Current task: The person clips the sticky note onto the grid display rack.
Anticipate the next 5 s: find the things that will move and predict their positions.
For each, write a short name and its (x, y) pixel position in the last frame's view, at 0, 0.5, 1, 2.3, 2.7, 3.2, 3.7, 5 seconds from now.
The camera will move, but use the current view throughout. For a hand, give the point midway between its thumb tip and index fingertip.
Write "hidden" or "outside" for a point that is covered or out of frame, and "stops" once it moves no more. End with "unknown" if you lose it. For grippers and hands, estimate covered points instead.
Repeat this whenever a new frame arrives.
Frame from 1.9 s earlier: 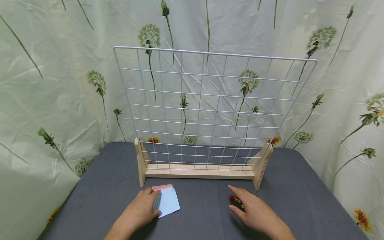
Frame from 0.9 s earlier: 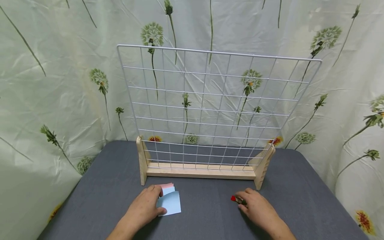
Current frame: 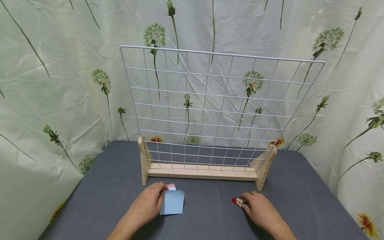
blue sticky note: (172, 203) (171, 199) (168, 193) (165, 184) (159, 180) (161, 175) (171, 164) (178, 155)
small wooden clip with red decoration: (238, 201) (242, 201) (239, 196) (236, 191) (237, 190) (242, 188) stops
left hand: (163, 195) (162, 189) (159, 184) (152, 176) (146, 172) (152, 166) (160, 157) (166, 149)
right hand: (240, 205) (240, 203) (238, 200) (235, 190) (236, 188) (241, 185) (240, 187) (236, 192)

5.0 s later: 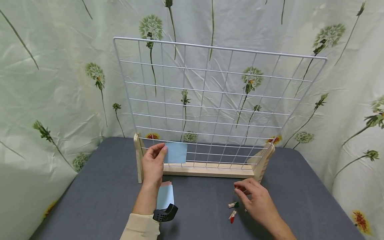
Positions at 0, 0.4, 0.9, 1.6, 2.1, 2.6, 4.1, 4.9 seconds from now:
small wooden clip with red decoration: (238, 189) (228, 195) (214, 190) (190, 153) (177, 142) (175, 142) (176, 139) (176, 139)
right hand: (233, 191) (225, 199) (211, 193) (187, 154) (173, 142) (171, 141) (178, 141) (189, 161)

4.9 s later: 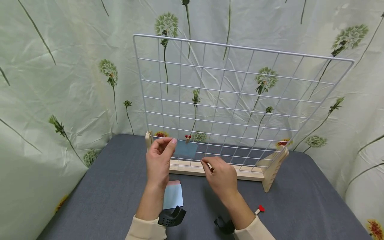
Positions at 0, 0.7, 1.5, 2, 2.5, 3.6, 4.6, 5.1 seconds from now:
left hand: (172, 141) (177, 144) (188, 160) (187, 171) (175, 190) (170, 198) (170, 201) (170, 195)
right hand: (201, 162) (225, 177) (240, 191) (240, 195) (238, 196) (240, 202) (241, 209) (241, 210)

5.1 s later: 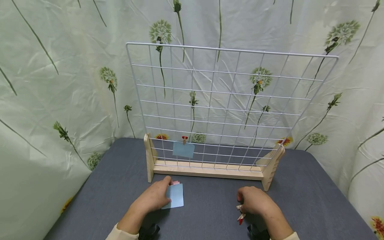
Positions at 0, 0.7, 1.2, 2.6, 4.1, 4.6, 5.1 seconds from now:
blue sticky note: (174, 196) (177, 192) (183, 191) (186, 179) (211, 165) stops
small wooden clip with green decoration: (240, 207) (239, 203) (235, 192) (233, 175) (232, 169) (232, 167) (224, 162)
left hand: (169, 195) (172, 189) (177, 187) (176, 176) (202, 161) stops
right hand: (238, 208) (240, 206) (234, 195) (230, 174) (232, 169) (233, 167) (224, 163)

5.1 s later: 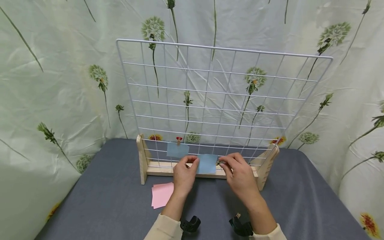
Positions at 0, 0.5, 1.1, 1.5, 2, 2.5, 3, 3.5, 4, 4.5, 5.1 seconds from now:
small wooden clip with green decoration: (220, 163) (210, 158) (208, 155) stops
left hand: (197, 160) (196, 160) (195, 159) (196, 160) (196, 159) (194, 159) (194, 159) (194, 164) (191, 173) (176, 185) (159, 192)
right hand: (219, 164) (210, 158) (207, 154) (207, 155) (207, 153) (208, 153) (211, 151) (213, 154) (214, 156) (217, 158) (217, 172)

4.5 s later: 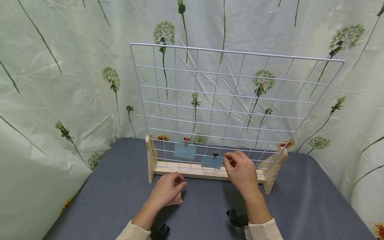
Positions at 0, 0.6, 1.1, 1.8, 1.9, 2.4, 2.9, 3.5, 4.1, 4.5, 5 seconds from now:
pink sticky note: (176, 199) (176, 199) (170, 197) (169, 197) (170, 196) (171, 198) (172, 200) (174, 200) (176, 197) (184, 197) (202, 187)
small wooden clip with red decoration: hidden hidden hidden (241, 223) (241, 223) (241, 223) hidden hidden (236, 207) (233, 196) (237, 178)
left hand: (183, 184) (166, 191) (164, 196) (164, 197) (164, 197) (166, 199) (169, 193) (173, 185) (173, 179) (177, 178) (189, 170)
right hand: (224, 159) (224, 173) (223, 178) (232, 196) (232, 197) (238, 217) (237, 222) (235, 218) (237, 211) (232, 201) (237, 180)

